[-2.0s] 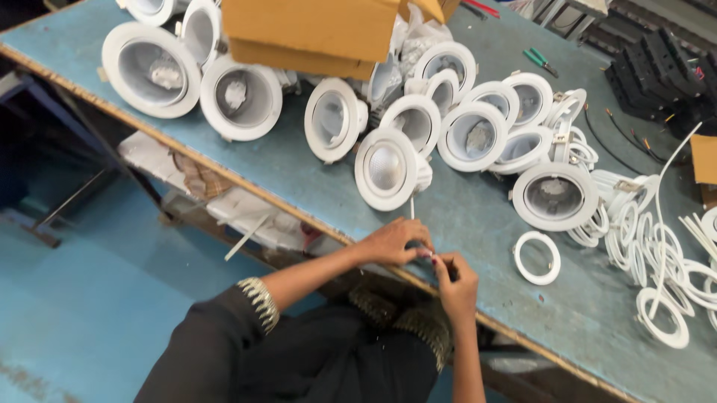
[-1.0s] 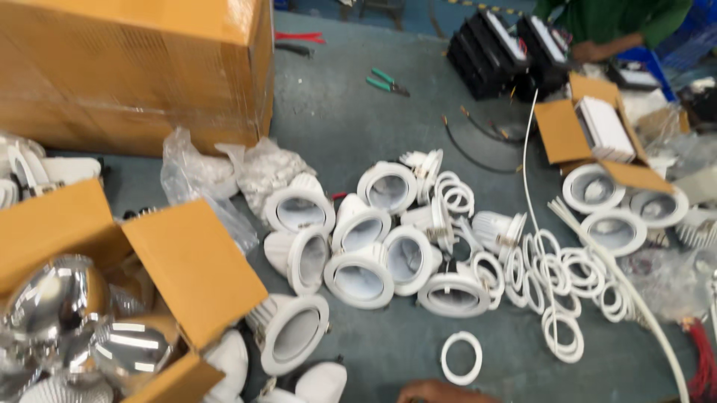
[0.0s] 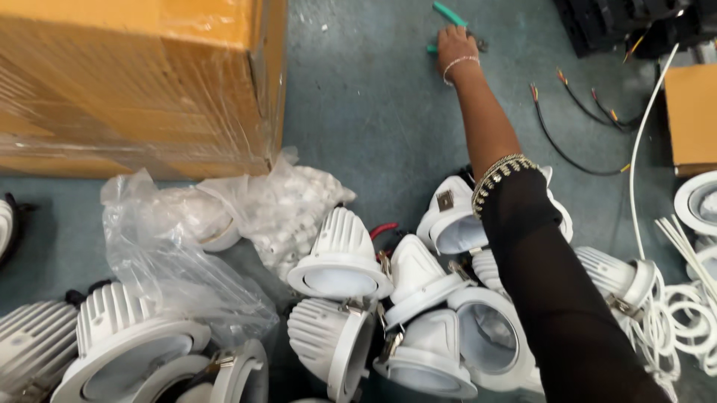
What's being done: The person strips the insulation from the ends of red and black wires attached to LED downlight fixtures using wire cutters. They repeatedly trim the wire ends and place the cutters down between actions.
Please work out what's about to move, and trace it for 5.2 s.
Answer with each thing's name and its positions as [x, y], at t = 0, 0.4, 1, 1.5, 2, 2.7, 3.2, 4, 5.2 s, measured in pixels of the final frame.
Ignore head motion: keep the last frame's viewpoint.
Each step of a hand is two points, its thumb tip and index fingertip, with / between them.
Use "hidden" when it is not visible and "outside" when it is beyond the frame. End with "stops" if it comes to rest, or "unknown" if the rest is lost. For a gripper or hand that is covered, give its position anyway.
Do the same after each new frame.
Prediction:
green-handled wire cutters: [459, 34] [445, 100] outside outside outside outside outside outside outside
right hand: [434, 48]/[430, 16] [454, 95]/[462, 74] outside outside outside outside outside outside outside

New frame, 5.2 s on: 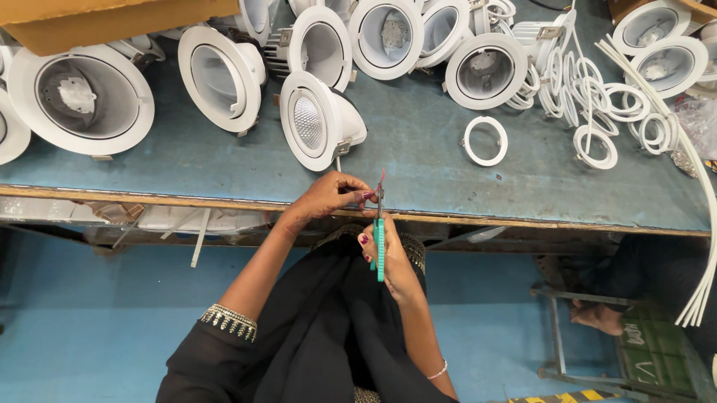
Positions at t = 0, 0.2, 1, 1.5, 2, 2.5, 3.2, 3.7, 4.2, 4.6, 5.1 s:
left hand: [367, 196]/[373, 197] [367, 193]/[370, 198] [365, 192]/[369, 198] [367, 191]/[370, 197] [365, 190]/[369, 196] [366, 189]/[370, 196] [367, 188]/[369, 197] [364, 187]/[367, 196] [365, 184]/[367, 195] stops
right hand: [360, 239]/[365, 214] [362, 238]/[367, 215] [366, 255]/[362, 215] [362, 248]/[364, 205] [367, 237]/[363, 205] [363, 236]/[367, 198] [397, 217]/[369, 201] [387, 226]/[362, 201] [380, 226]/[366, 199] [378, 226]/[372, 194] [375, 224]/[377, 199]

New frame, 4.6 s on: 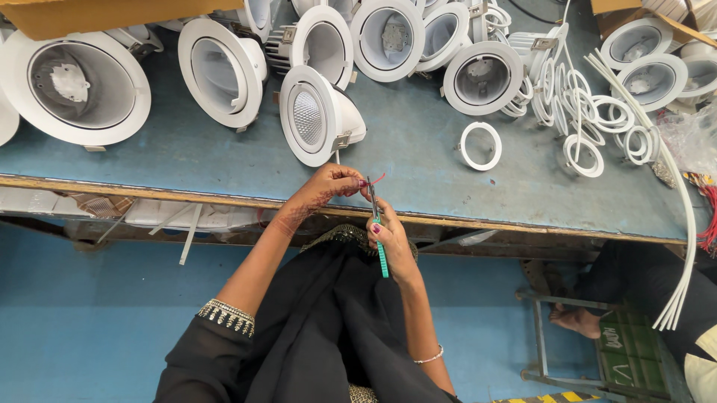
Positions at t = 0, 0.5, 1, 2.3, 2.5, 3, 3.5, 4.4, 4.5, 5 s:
right hand: [373, 227]/[368, 195] [370, 225]/[371, 201] [369, 228]/[373, 204] [357, 240]/[366, 194] [363, 235]/[364, 195] [368, 223]/[364, 196] [359, 243]/[361, 194] [357, 238]/[361, 196] [357, 238]/[361, 197] [362, 232]/[361, 198]

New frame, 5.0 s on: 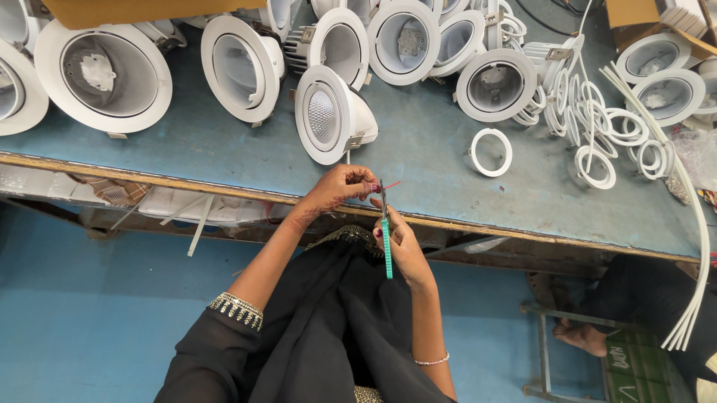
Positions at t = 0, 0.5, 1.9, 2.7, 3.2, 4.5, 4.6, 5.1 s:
right hand: [373, 233]/[372, 199] [383, 222]/[371, 202] [376, 221]/[368, 204] [376, 221]/[367, 205] [375, 222]/[366, 206] [378, 221]/[366, 206] [383, 218]/[367, 206] [410, 220]/[373, 202]

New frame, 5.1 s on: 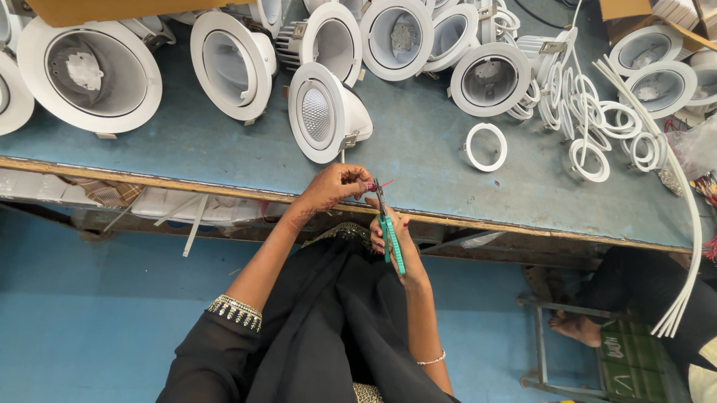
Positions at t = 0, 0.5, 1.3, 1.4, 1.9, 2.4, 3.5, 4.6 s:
right hand: [406, 217]/[369, 199] [388, 222]/[367, 198] [371, 227]/[376, 198] [369, 227]/[376, 198] [370, 226]/[371, 199] [360, 235]/[367, 198] [384, 219]/[372, 197] [358, 235]/[372, 198]

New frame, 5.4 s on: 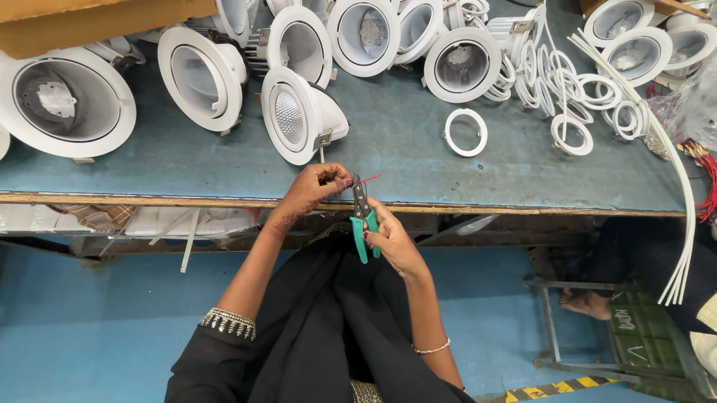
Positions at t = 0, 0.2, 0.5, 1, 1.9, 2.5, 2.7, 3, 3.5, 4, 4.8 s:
right hand: [364, 237]/[360, 198] [365, 239]/[359, 196] [355, 233]/[352, 201] [365, 231]/[349, 200] [355, 225]/[356, 192] [355, 234]/[356, 190] [370, 213]/[361, 190] [364, 217]/[364, 186] [372, 207]/[367, 180] [353, 243]/[352, 186] [381, 202]/[350, 188]

